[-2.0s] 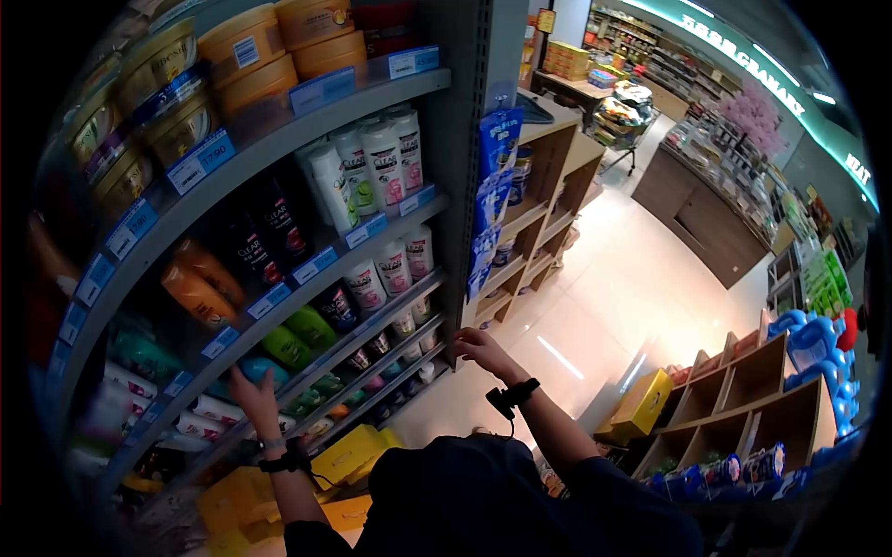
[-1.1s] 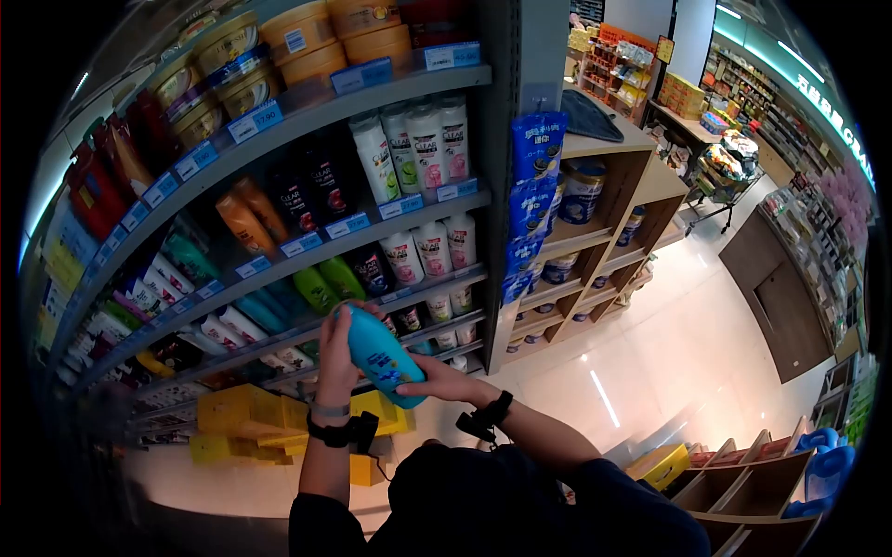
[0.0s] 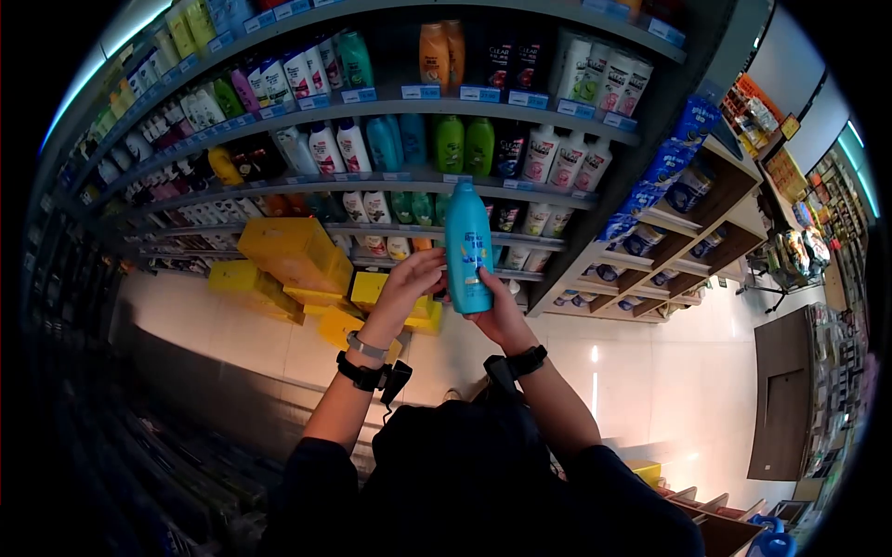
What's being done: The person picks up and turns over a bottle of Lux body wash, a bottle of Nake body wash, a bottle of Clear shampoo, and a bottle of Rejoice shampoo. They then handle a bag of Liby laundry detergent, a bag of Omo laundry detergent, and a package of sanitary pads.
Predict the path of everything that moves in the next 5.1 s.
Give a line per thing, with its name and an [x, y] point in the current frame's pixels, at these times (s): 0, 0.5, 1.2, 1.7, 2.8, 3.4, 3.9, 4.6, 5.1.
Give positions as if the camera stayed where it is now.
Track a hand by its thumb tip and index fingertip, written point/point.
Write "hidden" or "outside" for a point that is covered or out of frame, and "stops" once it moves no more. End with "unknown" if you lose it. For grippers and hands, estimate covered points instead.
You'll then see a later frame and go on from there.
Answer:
turquoise shampoo bottle: [468, 248] [449, 257] [492, 247] [494, 238] [414, 148] [418, 148] stops
orange shampoo bottle: [433, 56] [433, 56] [433, 56] [433, 56] [433, 56] [433, 56] [433, 56] [433, 56] [406, 55]
left hand: [436, 265]/[442, 248] [437, 240]/[454, 244] [492, 226]/[493, 219] [495, 214]/[498, 211] [412, 154]/[416, 135] [421, 136]/[413, 123] [414, 126]/[409, 118] [427, 49]/[409, 30] [428, 61]/[407, 44]
right hand: [485, 262]/[457, 262] [499, 270]/[470, 275] [524, 246]/[494, 252] [514, 234]/[501, 232] [505, 196]/[504, 192] [487, 186]/[487, 187] [485, 177]/[483, 176] [466, 157]/[466, 156] [479, 129]/[472, 123]

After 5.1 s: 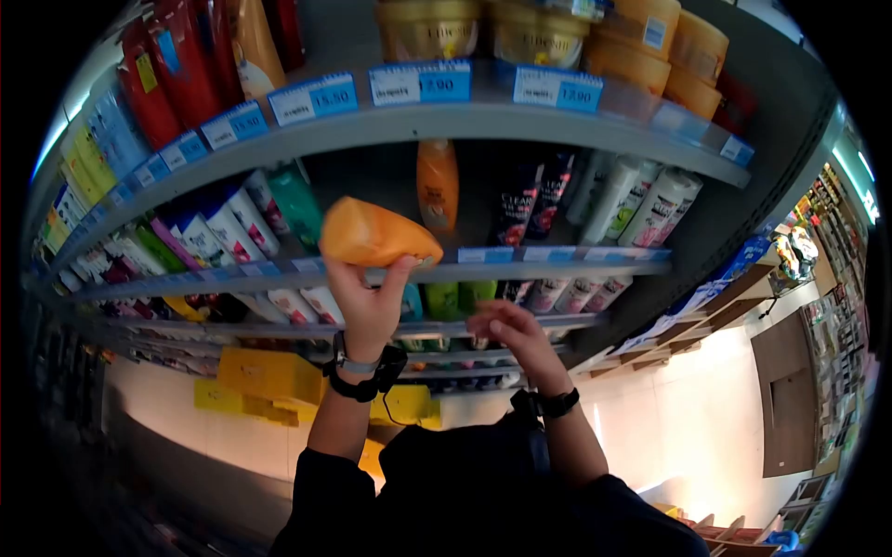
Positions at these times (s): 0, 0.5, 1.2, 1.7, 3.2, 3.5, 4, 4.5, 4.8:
orange shampoo bottle: [376, 235] [536, 333] [682, 390] [688, 413] [679, 404] [675, 391] [578, 331] [426, 211] [435, 197]
left hand: [415, 250]/[374, 216] [548, 326]/[537, 302] [695, 386]/[687, 368] [696, 408]/[691, 389] [682, 404]/[677, 396] [682, 396]/[672, 381] [579, 334]/[564, 293] [433, 207]/[416, 182] [445, 196]/[427, 178]
right hand: [491, 319]/[479, 301] [548, 371]/[521, 353] [694, 407]/[680, 394] [698, 432]/[682, 417] [678, 422]/[658, 418] [672, 407]/[658, 397] [622, 389]/[617, 367] [580, 392]/[579, 368] [593, 392]/[590, 376]

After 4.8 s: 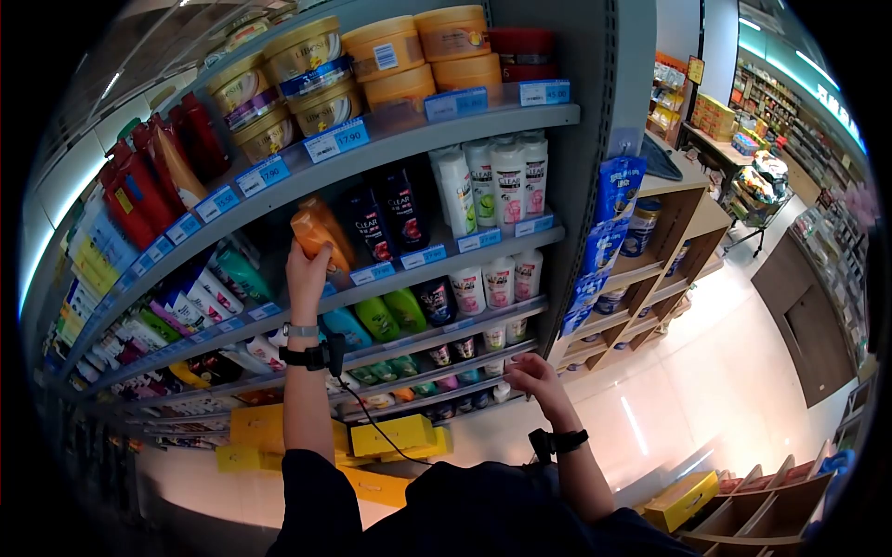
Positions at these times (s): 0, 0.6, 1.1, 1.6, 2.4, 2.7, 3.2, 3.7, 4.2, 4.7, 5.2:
orange shampoo bottle: [319, 241] [324, 236] [327, 237] [354, 234] hidden hidden hidden hidden hidden hidden hidden
left hand: [326, 238]/[315, 229] [339, 237]/[329, 226] [328, 236]/[299, 227] [513, 347]/[466, 339] [748, 318]/[747, 305] [769, 302]/[769, 294] [811, 328]/[813, 325] [829, 309]/[829, 309] [847, 340]/[847, 342] unknown
right hand: [513, 369]/[512, 356] [499, 375]/[500, 363] [530, 369]/[526, 360] [660, 345]/[653, 337] [775, 378]/[775, 377] [795, 380]/[796, 380] [804, 424]/[805, 427] [840, 390]/[838, 391] unknown

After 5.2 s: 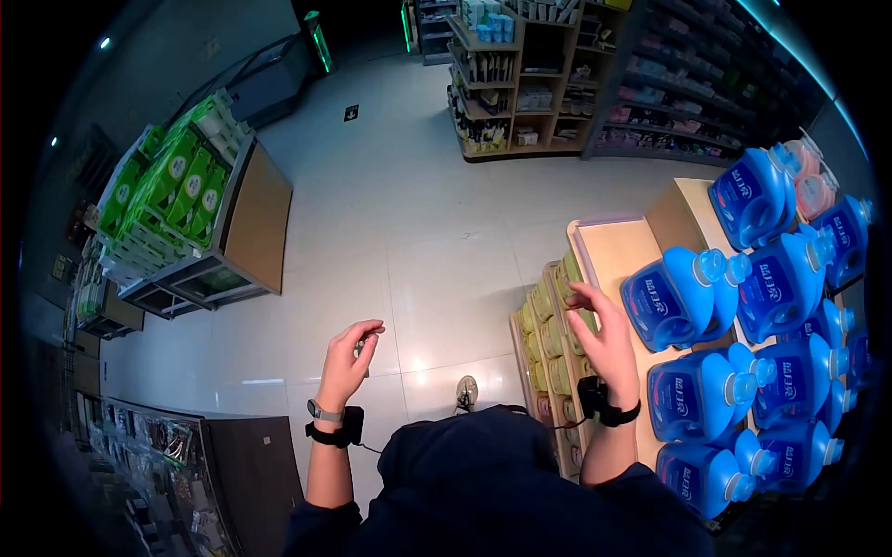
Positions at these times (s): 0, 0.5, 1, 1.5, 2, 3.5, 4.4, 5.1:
left hand: [376, 332]/[380, 320] [393, 250]/[396, 239] [448, 120]/[454, 117] [528, 90]/[534, 90] [575, 81]/[582, 83] [727, 114]/[729, 117] [779, 112]/[779, 114] [778, 220]/[778, 228]
right hand: [570, 311]/[573, 285] [729, 244]/[732, 223] [612, 45]/[607, 30] [615, 19]/[612, 13] [659, 23]/[659, 15] [746, 136]/[751, 142] [773, 172]/[778, 181] [766, 170]/[768, 179]

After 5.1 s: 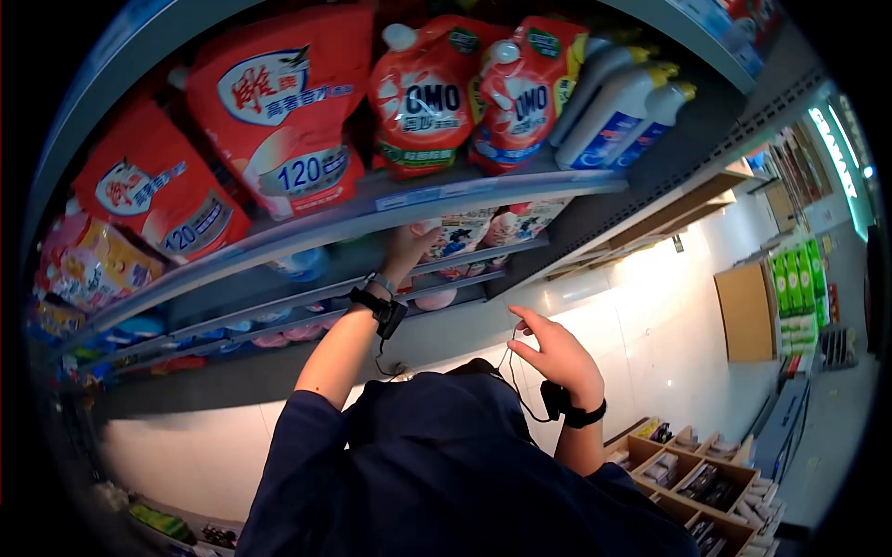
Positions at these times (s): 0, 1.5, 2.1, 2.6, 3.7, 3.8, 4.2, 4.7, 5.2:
pink Liby detergent pouch: [454, 233] [666, 326] [616, 327] [608, 347] [574, 371] [567, 375] [531, 394] [499, 402] [433, 388]
left hand: [440, 228]/[431, 220] [699, 396]/[679, 312] [610, 393]/[602, 355] [604, 397]/[597, 365] [574, 420]/[572, 392] [564, 426]/[562, 399] [521, 423]/[518, 403] [483, 435]/[487, 418] [411, 443]/[412, 413]
right hand: [512, 340]/[516, 306] [669, 381]/[651, 340] [655, 374]/[637, 354] [652, 383]/[635, 361] [611, 410]/[597, 381] [604, 414]/[587, 386] [570, 408]/[555, 392] [533, 421]/[517, 406] [470, 440]/[459, 406]

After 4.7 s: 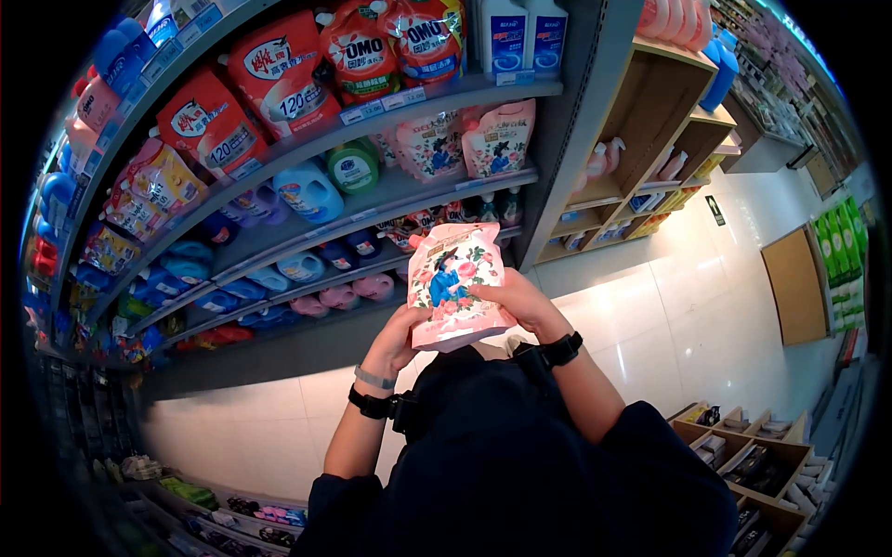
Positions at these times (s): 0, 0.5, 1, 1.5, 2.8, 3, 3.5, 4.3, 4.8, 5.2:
pink Liby detergent pouch: [454, 283] [381, 256] [340, 272] [441, 325] [517, 371] [539, 384] [567, 380] [540, 371] [505, 347] [502, 230]
left hand: [428, 305]/[442, 298] [359, 305]/[365, 279] [318, 300]/[334, 275] [407, 338]/[429, 304] [492, 414]/[480, 339] [513, 424]/[511, 325] [542, 420]/[551, 337] [519, 334]/[534, 345] [487, 319]/[499, 330] [484, 234]/[489, 233]
right hand: [472, 284]/[462, 274] [397, 286]/[397, 261] [343, 292]/[353, 273] [455, 354]/[467, 335] [557, 374]/[574, 334] [554, 407]/[575, 343] [593, 391]/[613, 333] [591, 340]/[560, 347] [537, 318]/[522, 323] [522, 247]/[530, 220]

